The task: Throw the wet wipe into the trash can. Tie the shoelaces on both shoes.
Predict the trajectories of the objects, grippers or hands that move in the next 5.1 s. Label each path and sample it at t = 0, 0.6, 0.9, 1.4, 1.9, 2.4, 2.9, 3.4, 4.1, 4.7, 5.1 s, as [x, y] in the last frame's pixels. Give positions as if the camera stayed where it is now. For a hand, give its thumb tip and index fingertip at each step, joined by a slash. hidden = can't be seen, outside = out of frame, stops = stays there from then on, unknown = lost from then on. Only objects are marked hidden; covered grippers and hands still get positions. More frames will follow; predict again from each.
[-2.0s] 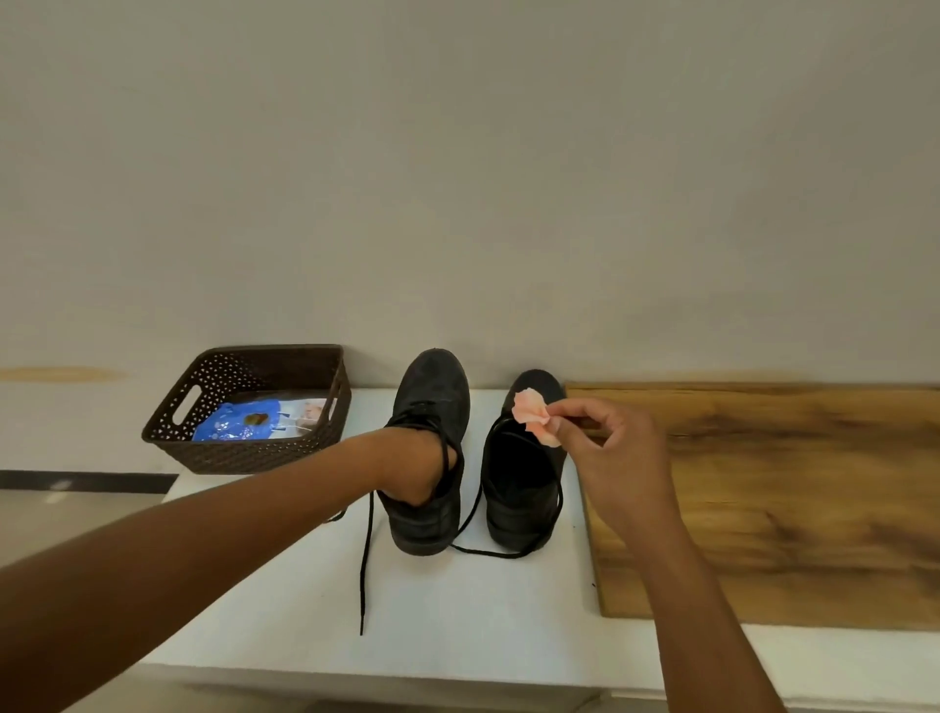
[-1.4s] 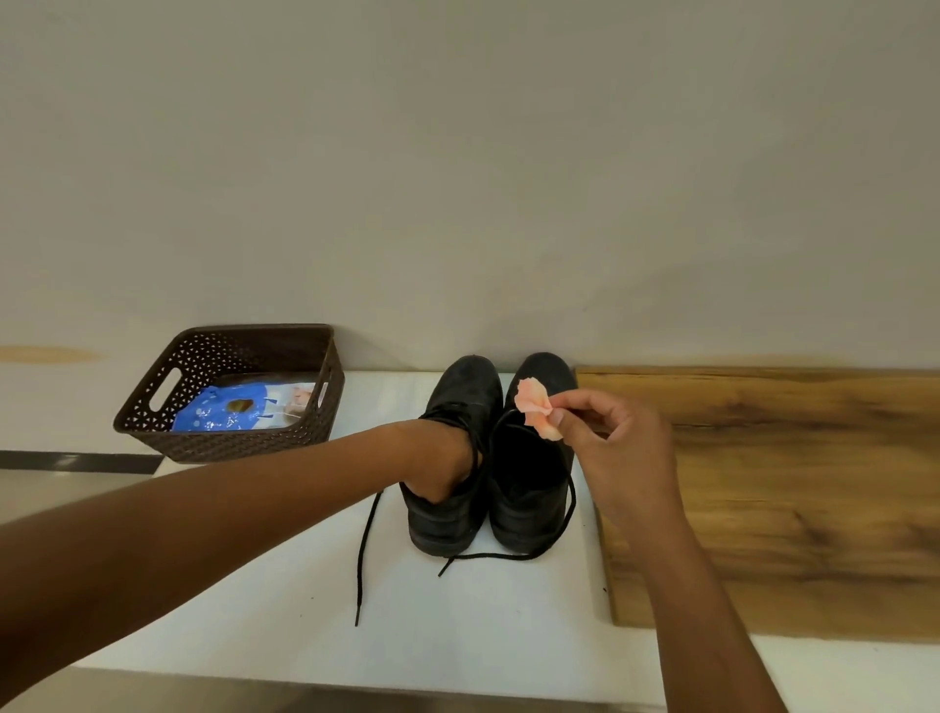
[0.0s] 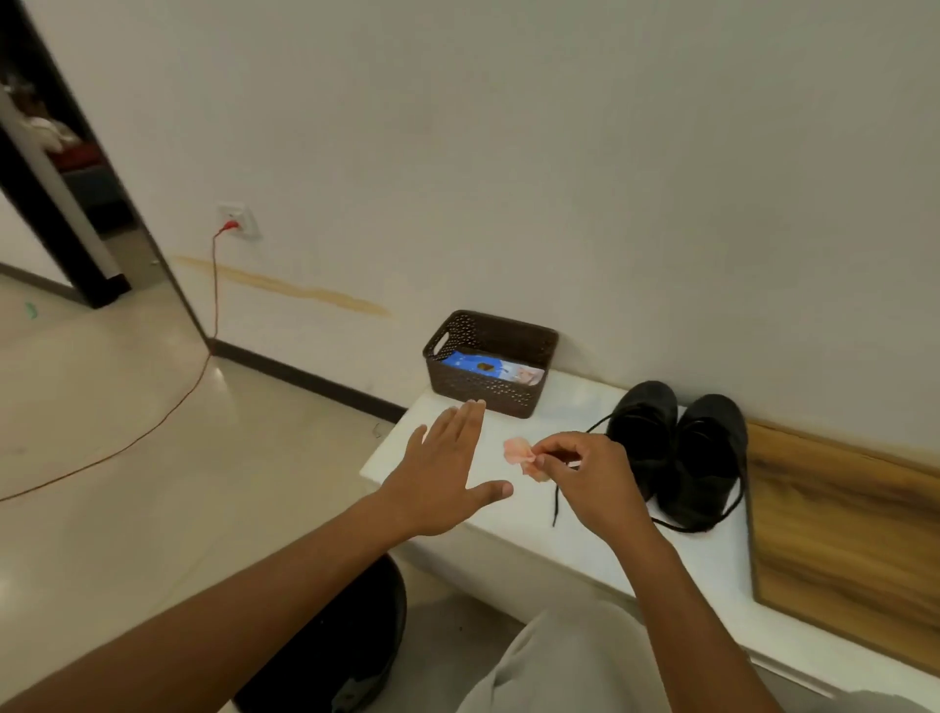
black lace-up shoe: [703, 460] [703, 460] [703, 460] [703, 460] [703, 460] [703, 460] [703, 460] [703, 460] [702, 462] [709, 516] [710, 533]
crumpled pink wet wipe: [523, 457] [343, 550] [350, 595] [343, 635] [365, 671] [365, 671] hidden hidden hidden hidden hidden
left hand: [512, 480]/[482, 400] [295, 584]/[264, 527] [301, 617]/[273, 565] [308, 638]/[284, 589] [312, 645]/[286, 597] [415, 568]/[393, 511] [598, 519]/[584, 453] [695, 469]/[678, 414] [688, 427]/[689, 431] [695, 466]/[698, 469] [698, 497]/[695, 494]
right hand: [539, 457]/[532, 452] [323, 547]/[317, 549] [328, 587]/[322, 594] [325, 623]/[326, 627] [346, 603]/[347, 597] [429, 526]/[447, 486] [631, 515]/[654, 471] [735, 455]/[767, 424] [724, 458]/[731, 443] [745, 503]/[743, 482] [735, 536]/[743, 512]

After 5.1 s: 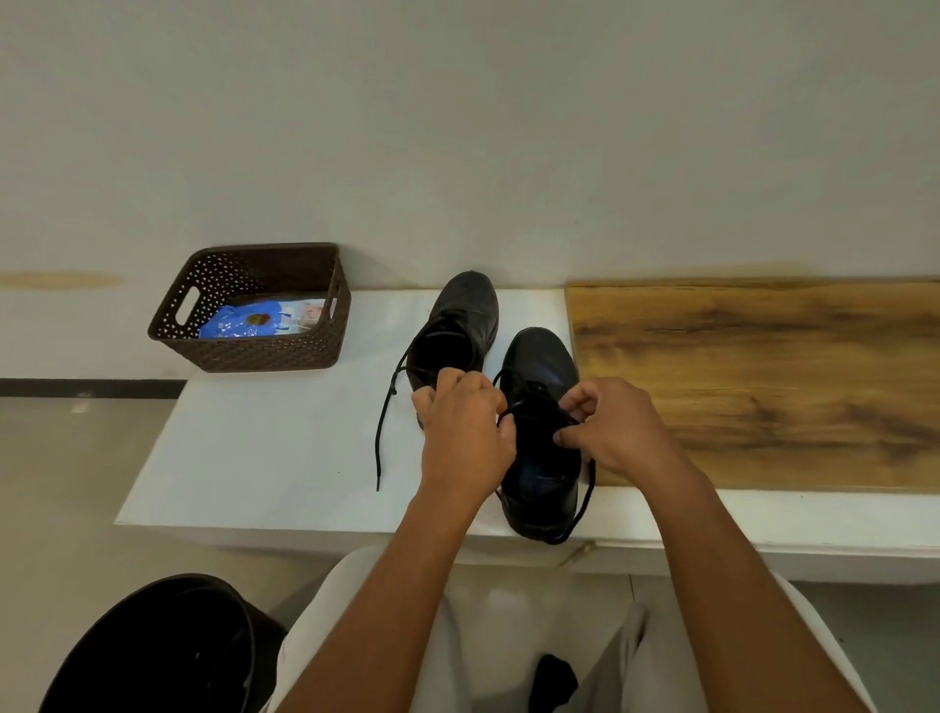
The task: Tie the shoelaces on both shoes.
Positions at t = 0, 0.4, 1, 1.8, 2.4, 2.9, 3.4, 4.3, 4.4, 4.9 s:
left hand: [510, 411]/[507, 407] [513, 397]/[520, 379] [521, 389]/[530, 387] [513, 377]/[525, 383] [529, 398]/[520, 399] [508, 389]/[502, 409] [513, 385]/[517, 391] [551, 334]/[566, 346] [555, 331]/[570, 337] [574, 335]/[578, 326]
right hand: [555, 439]/[559, 407] [576, 391]/[571, 395] [553, 418]/[556, 414] [559, 396]/[572, 397] [547, 400]/[559, 411] [580, 396]/[591, 422] [573, 394]/[577, 411] [572, 330]/[562, 338] [575, 332]/[566, 338] [585, 327]/[581, 342]

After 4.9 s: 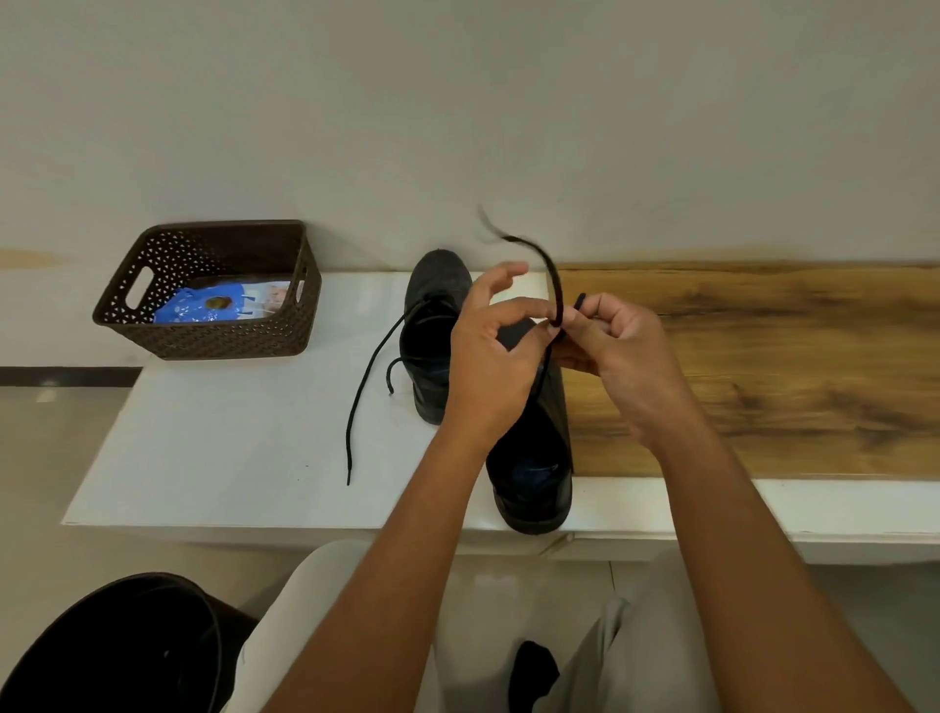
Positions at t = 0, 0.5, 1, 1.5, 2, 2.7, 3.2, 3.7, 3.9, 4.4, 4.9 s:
left hand: [553, 321]/[557, 311] [462, 328]/[468, 319] [412, 373]/[414, 372] [349, 438]/[345, 454] [494, 387]/[504, 386] [495, 387]/[489, 425] [494, 338]/[510, 344] [497, 355]/[496, 347] [496, 355]/[499, 350] [516, 363]/[511, 345] [501, 376]/[518, 381]
right hand: [564, 312]/[561, 328] [603, 310]/[596, 320] [684, 364]/[687, 366] [671, 390]/[698, 382] [537, 428]/[538, 420] [556, 360]/[553, 395] [543, 329]/[527, 351] [540, 365]/[534, 348] [538, 362]/[540, 345] [533, 372]/[521, 361] [530, 363]/[530, 369]

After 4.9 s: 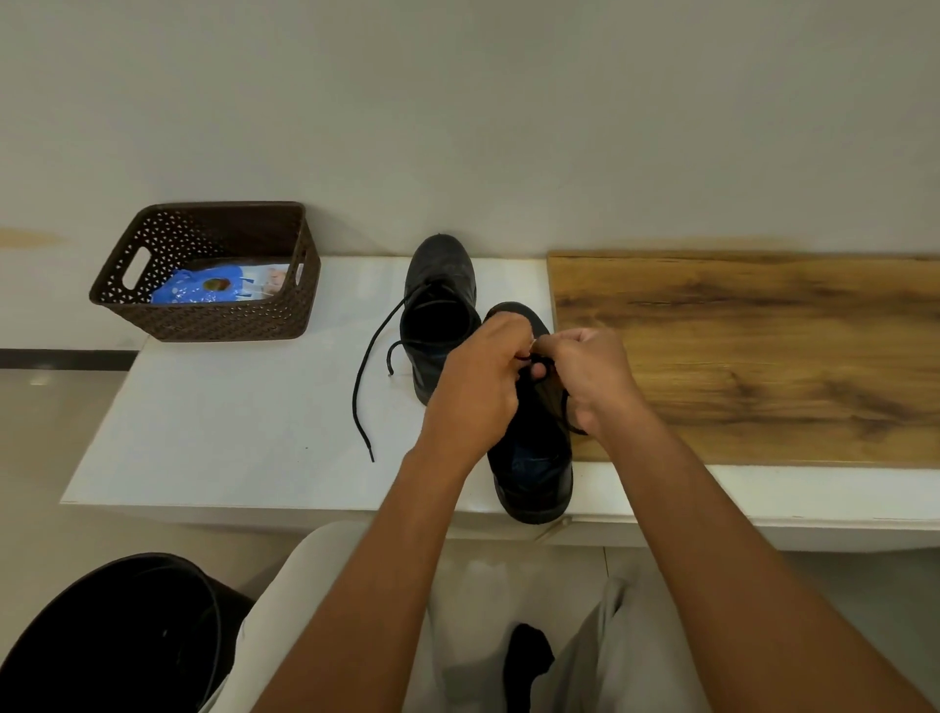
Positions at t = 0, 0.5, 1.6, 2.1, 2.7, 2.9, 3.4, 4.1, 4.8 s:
black lace-up shoe: [439, 310] [439, 310] [439, 310] [439, 310] [439, 310] [439, 310] [420, 316] [408, 372] [384, 420]
black lace-up shoe: [529, 416] [522, 416] [519, 416] [518, 416] [519, 416] [518, 415] [518, 374] stops
left hand: [503, 359]/[520, 364] [494, 351]/[497, 348] [459, 380]/[457, 380] [439, 397]/[457, 398] [413, 366]/[416, 374] [418, 343]/[416, 331] [443, 360]/[436, 344] [426, 425]/[428, 402] [409, 359]/[411, 369]
right hand: [531, 348]/[531, 354] [526, 355]/[518, 351] [590, 377]/[590, 386] [593, 400]/[599, 412] [514, 456]/[551, 407] [547, 425]/[550, 405] [544, 379]/[550, 362] [465, 350]/[476, 335] [430, 371]/[425, 374]

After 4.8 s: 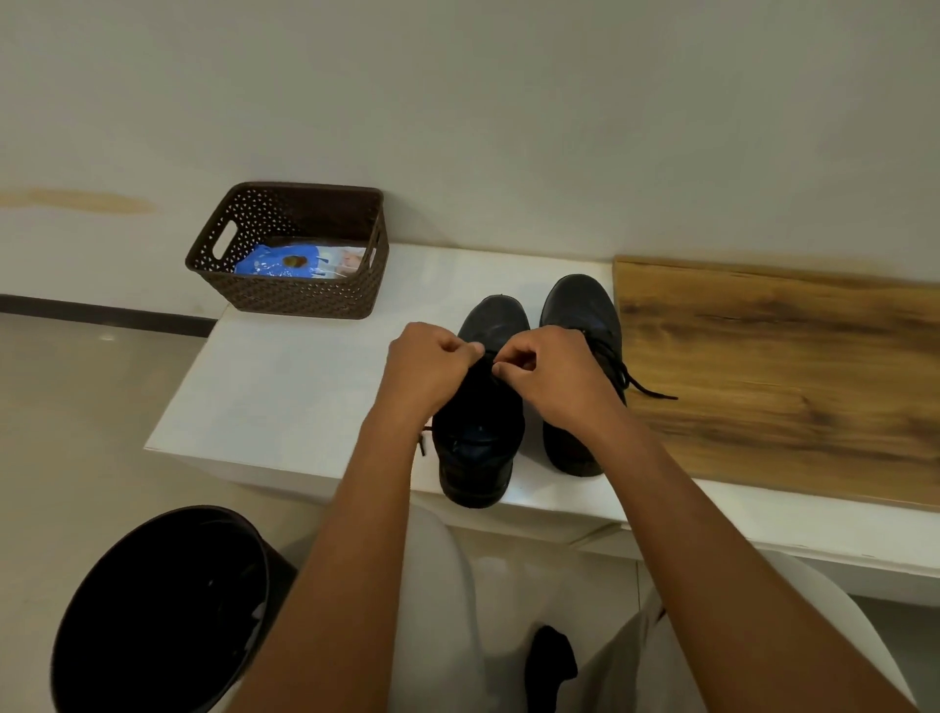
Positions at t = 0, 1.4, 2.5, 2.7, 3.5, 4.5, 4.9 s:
left hand: [480, 348]/[479, 358] [460, 376]/[467, 355] [456, 331]/[455, 364] [450, 274]/[468, 297] [485, 224]/[478, 200] [504, 252]/[497, 248] [524, 278]/[514, 261]
right hand: [498, 362]/[492, 365] [512, 372]/[499, 360] [533, 335]/[540, 369] [566, 286]/[541, 304] [559, 219]/[559, 194] [520, 255]/[512, 247] [539, 236]/[537, 242]

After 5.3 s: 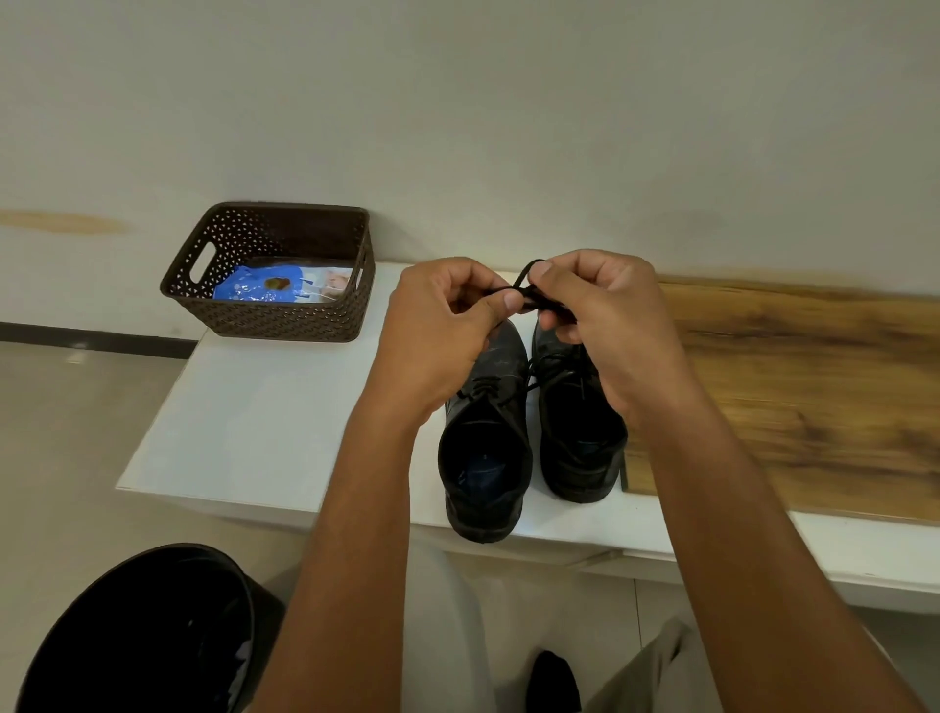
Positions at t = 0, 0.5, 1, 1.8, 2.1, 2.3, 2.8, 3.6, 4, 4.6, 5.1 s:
left hand: [513, 295]/[513, 297] [509, 304]/[501, 298] [490, 299]/[485, 297] [492, 313]/[487, 304] [479, 307]/[477, 299] [474, 305]/[472, 300] [463, 310]/[462, 300] [409, 310]/[421, 315] [404, 310]/[416, 311] [339, 345]/[353, 334] [454, 391]/[480, 377]
right hand: [538, 268]/[531, 287] [558, 275]/[553, 271] [542, 298]/[537, 260] [526, 349]/[510, 361] [520, 336]/[497, 332] [515, 312]/[494, 364] [524, 326]/[504, 349] [508, 328]/[536, 370] [534, 329]/[525, 335] [633, 385]/[648, 417] [515, 396]/[528, 400]

